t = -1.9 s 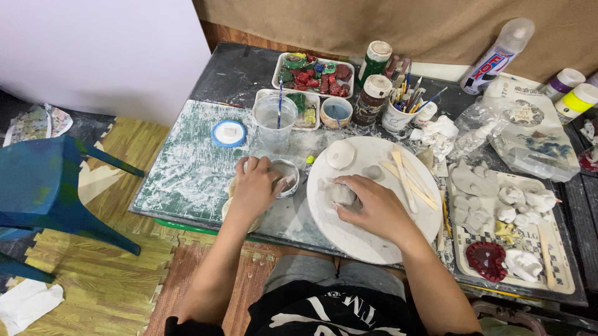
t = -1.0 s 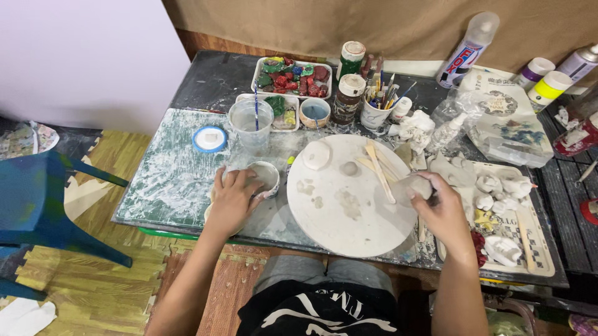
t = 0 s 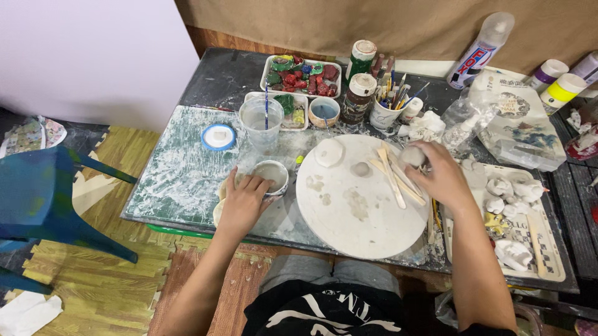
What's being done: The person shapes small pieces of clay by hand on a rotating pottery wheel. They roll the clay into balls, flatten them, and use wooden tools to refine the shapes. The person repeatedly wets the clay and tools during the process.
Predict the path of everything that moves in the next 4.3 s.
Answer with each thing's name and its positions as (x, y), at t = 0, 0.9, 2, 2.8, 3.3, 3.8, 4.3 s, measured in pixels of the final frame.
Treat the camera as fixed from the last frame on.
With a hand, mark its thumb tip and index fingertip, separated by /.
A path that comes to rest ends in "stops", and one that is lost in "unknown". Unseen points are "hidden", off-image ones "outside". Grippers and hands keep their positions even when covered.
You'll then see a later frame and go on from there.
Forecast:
left hand: (271, 200)/(269, 186) (272, 202)/(270, 188) (266, 202)/(272, 184) (266, 187)/(270, 171) (258, 179)/(265, 177) (263, 180)/(264, 168) (261, 172)/(264, 159)
right hand: (408, 168)/(414, 145) (417, 171)/(424, 151) (353, 218)/(350, 206) (355, 220)/(351, 209) (313, 216)/(308, 198) (282, 186)/(279, 170) (275, 174)/(274, 168)

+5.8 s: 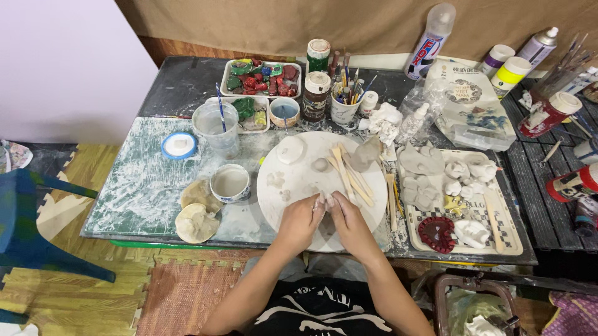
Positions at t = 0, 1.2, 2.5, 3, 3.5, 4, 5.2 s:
wooden modeling tool: (343, 173) (343, 173) (341, 170) (352, 180) (343, 202) (341, 202) (332, 199)
left hand: (324, 199)/(324, 203) (323, 202)/(318, 201) (316, 219)/(319, 199) (301, 214)/(305, 195) (309, 204)/(314, 178) (308, 191)/(307, 168) (318, 186)/(312, 160)
right hand: (331, 201)/(329, 197) (329, 193)/(319, 190) (358, 194)/(361, 183) (377, 202)/(374, 189) (362, 222)/(358, 197) (368, 216)/(363, 208) (341, 206)/(345, 206)

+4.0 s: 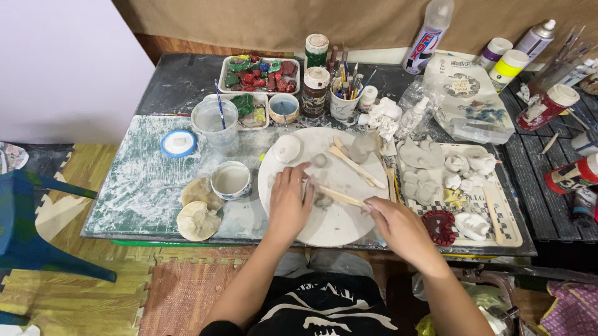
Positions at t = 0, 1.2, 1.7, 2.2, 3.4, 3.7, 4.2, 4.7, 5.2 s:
wooden modeling tool: (343, 198) (333, 196) (336, 194) (351, 194) (336, 191) (349, 183) (344, 190) (359, 174) (339, 197)
left hand: (310, 187)/(309, 165) (319, 183)/(313, 156) (319, 186)/(312, 165) (330, 215)/(319, 183) (321, 218)/(312, 177) (326, 220)/(321, 178) (337, 192)/(340, 185) (330, 188)/(338, 165) (306, 203)/(313, 183)
right hand: (370, 211)/(365, 204) (343, 202)/(347, 202) (340, 199)/(349, 208) (363, 202)/(366, 201) (346, 199)/(350, 199) (360, 190)/(365, 200) (359, 199)/(364, 206) (371, 187)/(375, 191) (349, 205)/(357, 202)

